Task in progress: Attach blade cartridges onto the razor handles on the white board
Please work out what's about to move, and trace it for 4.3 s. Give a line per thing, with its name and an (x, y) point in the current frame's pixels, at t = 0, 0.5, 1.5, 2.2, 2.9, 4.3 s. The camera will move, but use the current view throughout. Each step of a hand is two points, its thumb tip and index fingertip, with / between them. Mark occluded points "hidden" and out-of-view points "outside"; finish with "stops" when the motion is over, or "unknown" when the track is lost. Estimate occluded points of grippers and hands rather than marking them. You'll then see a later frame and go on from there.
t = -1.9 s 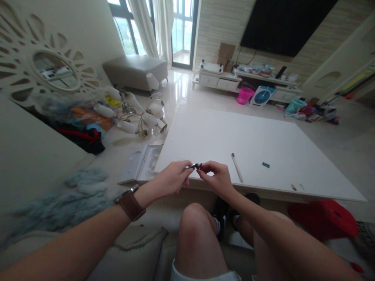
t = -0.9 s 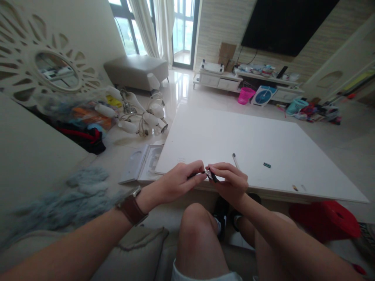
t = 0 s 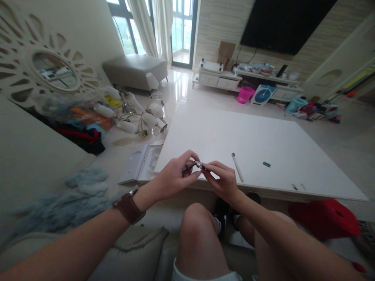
black and silver razor handle: (193, 165) (192, 167) (194, 175) (230, 165) (218, 171) (217, 164)
green razor blade cartridge: hidden hidden (188, 177) (192, 182) (197, 176) (192, 166)
left hand: (200, 173)/(199, 166) (202, 178)/(196, 177) (192, 186)/(193, 187) (191, 185)/(192, 185) (195, 180)/(193, 177) (193, 168)/(193, 166)
right hand: (205, 172)/(198, 167) (201, 176)/(199, 175) (203, 175)/(197, 172) (221, 153)/(221, 151) (214, 159)/(213, 159) (233, 160)/(233, 160)

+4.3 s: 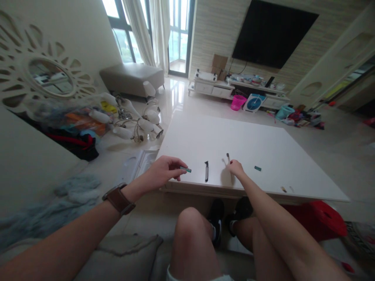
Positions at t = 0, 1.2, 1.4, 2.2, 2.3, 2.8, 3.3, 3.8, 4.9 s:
white toothbrush: (230, 164) (204, 169) (204, 169) hidden hidden hidden hidden hidden (203, 167)
right hand: (227, 165)/(227, 164) (189, 176)/(190, 181) (188, 176)/(189, 179) (201, 165)/(196, 167) (198, 169)/(194, 171) (202, 170)/(194, 167) (200, 172)/(194, 170) (200, 173)/(195, 172) (198, 174)/(195, 176)

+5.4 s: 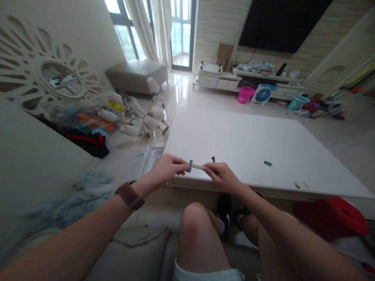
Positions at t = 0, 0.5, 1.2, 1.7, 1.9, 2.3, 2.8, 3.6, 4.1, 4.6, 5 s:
white toothbrush: (202, 168) (196, 181) (201, 170) (202, 167) (201, 167) (201, 170) (198, 174) (197, 177) (196, 177) (194, 180) (199, 172)
right hand: (203, 171)/(201, 176) (199, 180)/(200, 186) (202, 171)/(200, 175) (203, 169)/(203, 174) (202, 169)/(203, 175) (201, 171)/(201, 176) (199, 175)/(201, 182) (199, 177)/(199, 183) (199, 177)/(199, 183) (196, 181)/(197, 185) (201, 174)/(198, 176)

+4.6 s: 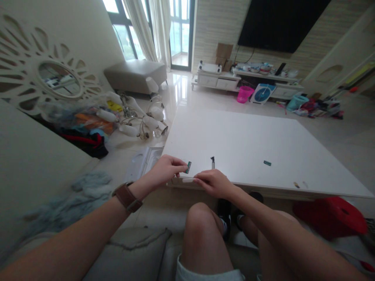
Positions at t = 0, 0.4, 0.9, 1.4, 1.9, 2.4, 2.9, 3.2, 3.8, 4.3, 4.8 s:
green razor blade cartridge: (189, 167) (189, 167) (189, 166) (190, 167) (191, 167) (195, 169) (197, 176) (197, 174) (195, 173) (195, 173) (193, 168)
white toothbrush: (193, 180) (198, 172) (198, 174) (199, 174) (200, 175) (202, 176) (202, 180) (201, 180) (203, 176) stops
left hand: (190, 168)/(189, 172) (190, 169)/(189, 173) (190, 169)/(189, 172) (190, 168)/(190, 173) (192, 169)/(192, 172) (195, 171)/(196, 174) (196, 178)/(197, 182) (196, 177)/(198, 180) (195, 174)/(197, 176) (195, 174)/(197, 177) (196, 170)/(193, 171)
right hand: (195, 182)/(196, 186) (200, 175)/(197, 176) (199, 176)/(199, 180) (200, 175)/(202, 181) (200, 176)/(201, 181) (205, 176)/(201, 176) (204, 180)/(200, 179) (204, 179)/(202, 177) (206, 176)/(204, 175) (204, 177)/(203, 177) (201, 176)/(203, 184)

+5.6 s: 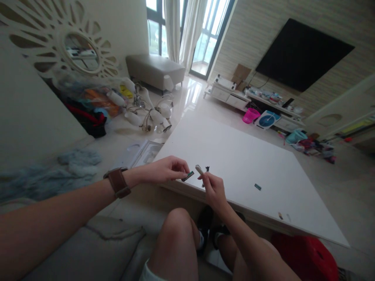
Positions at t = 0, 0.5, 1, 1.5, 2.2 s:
green razor blade cartridge: (188, 176) (180, 175) (194, 180) hidden hidden
white toothbrush: (203, 175) (194, 188) (220, 221) (362, 263) outside
left hand: (189, 178)/(187, 180) (179, 176)/(178, 177) (199, 183)/(193, 183) (218, 194)/(209, 192) (240, 200)/(237, 203)
right hand: (204, 175)/(198, 182) (191, 192)/(196, 199) (222, 225)/(224, 221) (356, 268)/(347, 258) outside

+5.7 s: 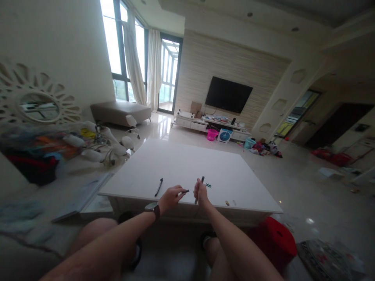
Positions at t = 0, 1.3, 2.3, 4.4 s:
green razor blade cartridge: (185, 191) (184, 176) (188, 174) (190, 204)
white toothbrush: (199, 190) (194, 177) (195, 175) (195, 209)
left hand: (184, 194)/(187, 193) (184, 174)/(184, 177) (188, 173)/(189, 176) (180, 177)/(181, 177)
right hand: (196, 178)/(197, 189) (185, 176)/(185, 175) (188, 174)/(187, 174) (190, 200)/(189, 205)

